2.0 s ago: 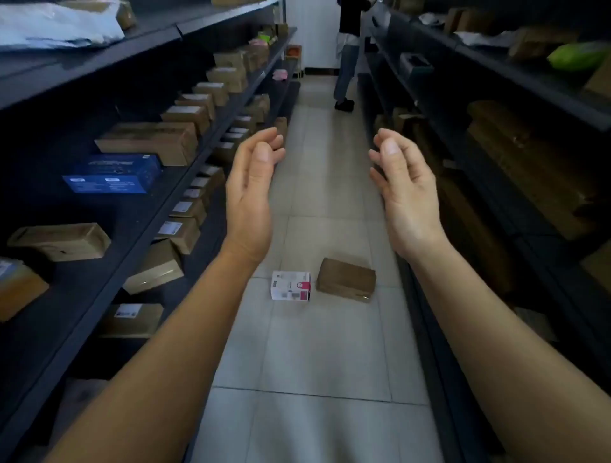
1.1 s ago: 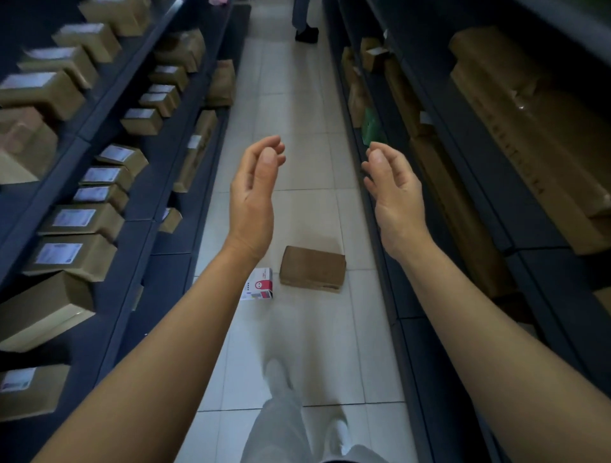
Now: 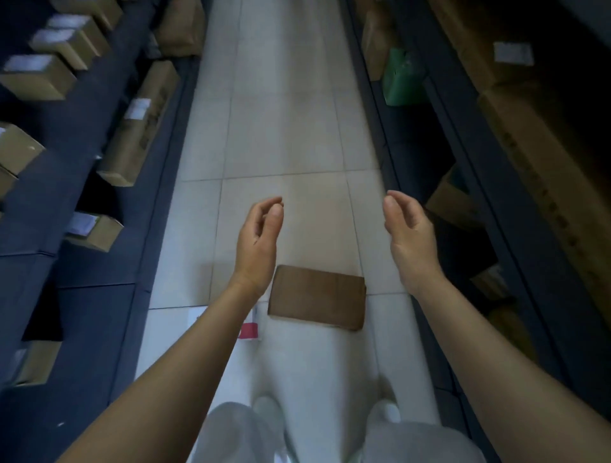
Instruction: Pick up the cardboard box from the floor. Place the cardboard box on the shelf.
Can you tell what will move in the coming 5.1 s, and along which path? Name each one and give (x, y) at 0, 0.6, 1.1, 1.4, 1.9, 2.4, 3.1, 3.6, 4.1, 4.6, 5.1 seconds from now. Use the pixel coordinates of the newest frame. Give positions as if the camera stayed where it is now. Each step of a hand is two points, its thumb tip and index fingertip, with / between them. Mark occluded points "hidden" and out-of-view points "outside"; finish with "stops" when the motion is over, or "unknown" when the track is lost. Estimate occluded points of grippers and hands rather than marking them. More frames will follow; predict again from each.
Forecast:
brown cardboard box: (317, 298) (317, 298) (319, 297) (320, 294) (319, 270) (320, 229) outside hidden outside hidden hidden
left hand: (275, 206)/(284, 197) (291, 271)/(291, 270) (288, 277)/(269, 278) (292, 275)/(270, 282) (289, 251)/(266, 259) (269, 195)/(239, 213) outside unknown
right hand: (384, 200)/(383, 192) (355, 270)/(360, 267) (351, 284)/(373, 288) (348, 284)/(367, 293) (350, 262)/(369, 269) (369, 211)/(394, 224) outside unknown

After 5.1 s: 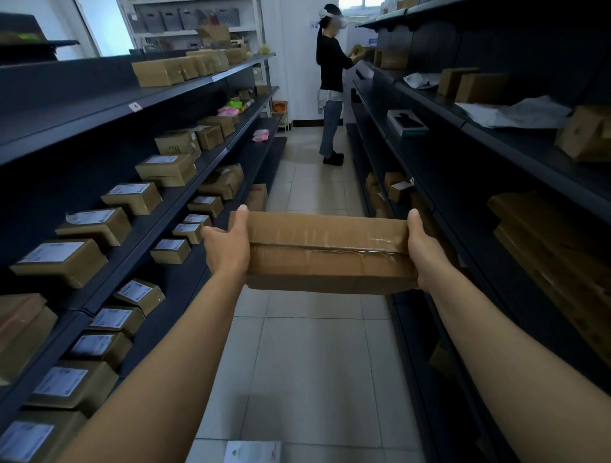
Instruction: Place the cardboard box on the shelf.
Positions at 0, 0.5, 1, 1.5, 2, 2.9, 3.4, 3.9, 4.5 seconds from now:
brown cardboard box: (327, 252) (327, 248) (324, 228) (315, 215) (297, 205) (279, 178) (262, 146) (252, 143) (275, 186)
left hand: (242, 207)/(224, 225) (241, 209)/(231, 219) (238, 236)/(225, 225) (230, 242)/(221, 216) (210, 221)/(198, 232) (176, 195)/(169, 210) (176, 207)/(172, 198) (167, 173)/(186, 187) (221, 183)/(229, 196)
right hand: (410, 209)/(411, 239) (402, 221)/(393, 233) (400, 210)/(406, 219) (391, 210)/(409, 204) (375, 198)/(395, 179) (363, 144)/(392, 137) (316, 110)/(373, 84) (279, 152)/(318, 126) (315, 177)/(327, 172)

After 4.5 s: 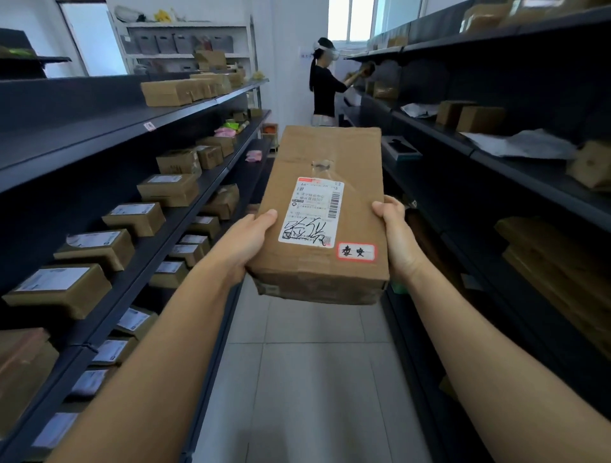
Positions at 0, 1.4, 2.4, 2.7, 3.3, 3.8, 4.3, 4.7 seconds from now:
brown cardboard box: (325, 212) (284, 138) (262, 113) (271, 115) (315, 126) (346, 156) (373, 163) (410, 165)
left hand: (271, 208)/(273, 221) (253, 132)/(253, 143) (242, 115)/(241, 121) (249, 114)/(250, 120) (295, 128)/(296, 131) (330, 148)/(329, 153) (362, 150)/(362, 157) (399, 154)/(400, 160)
right hand: (373, 204)/(374, 198) (311, 124)/(307, 130) (284, 114)/(282, 112) (291, 114)/(292, 114) (331, 130)/(337, 132) (360, 156)/(362, 156) (383, 162)/(388, 169) (419, 164)/(427, 170)

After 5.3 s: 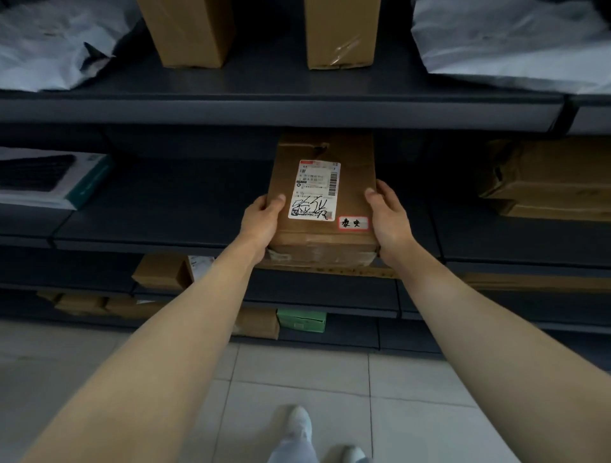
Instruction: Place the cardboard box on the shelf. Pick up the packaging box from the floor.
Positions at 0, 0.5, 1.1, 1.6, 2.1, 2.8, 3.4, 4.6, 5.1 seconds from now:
left hand: (281, 191)/(282, 194) (277, 184)/(274, 184) (279, 185)/(274, 190) (234, 161)/(235, 152) (65, 274)/(34, 208) unknown
right hand: (368, 188)/(376, 180) (355, 179)/(365, 171) (351, 187)/(359, 185) (276, 161)/(267, 155) (221, 157)/(175, 163) unknown

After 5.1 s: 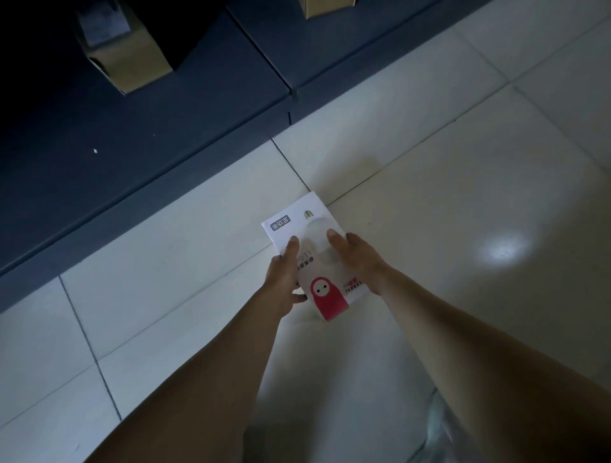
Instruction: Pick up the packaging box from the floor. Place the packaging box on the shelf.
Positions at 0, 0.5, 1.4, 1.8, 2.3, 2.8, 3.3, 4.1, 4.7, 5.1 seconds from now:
white and pink light bulb box: (316, 254) (405, 33) hidden hidden hidden hidden hidden hidden hidden hidden
left hand: (297, 238)/(304, 255) outside/(337, 27) unknown
right hand: (329, 228)/(335, 243) outside/(473, 46) unknown

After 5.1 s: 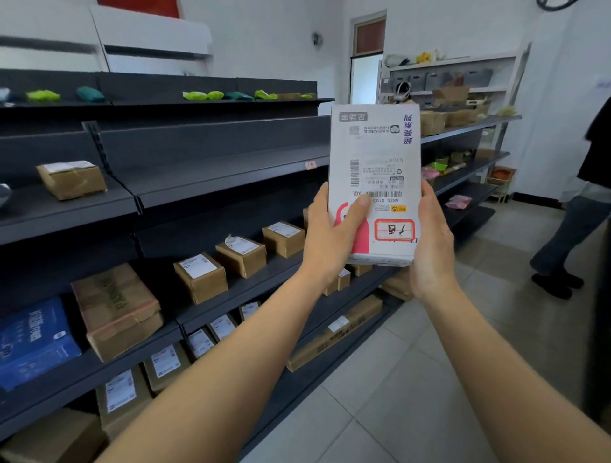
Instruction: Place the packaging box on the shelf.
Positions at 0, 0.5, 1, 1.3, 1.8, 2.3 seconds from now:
white and pink light bulb box: (374, 184) (347, 145) (320, 115) (311, 106) (301, 124) (296, 138)
left hand: (369, 196)/(358, 180) (338, 144)/(336, 140) (319, 118)/(315, 113) (309, 109)/(298, 107) (298, 101)/(281, 116) (290, 109)/(278, 125)
right hand: (419, 194)/(410, 178) (375, 147)/(369, 138) (339, 119)/(333, 117) (327, 107)/(323, 106) (317, 102)/(301, 113) (309, 109)/(296, 123)

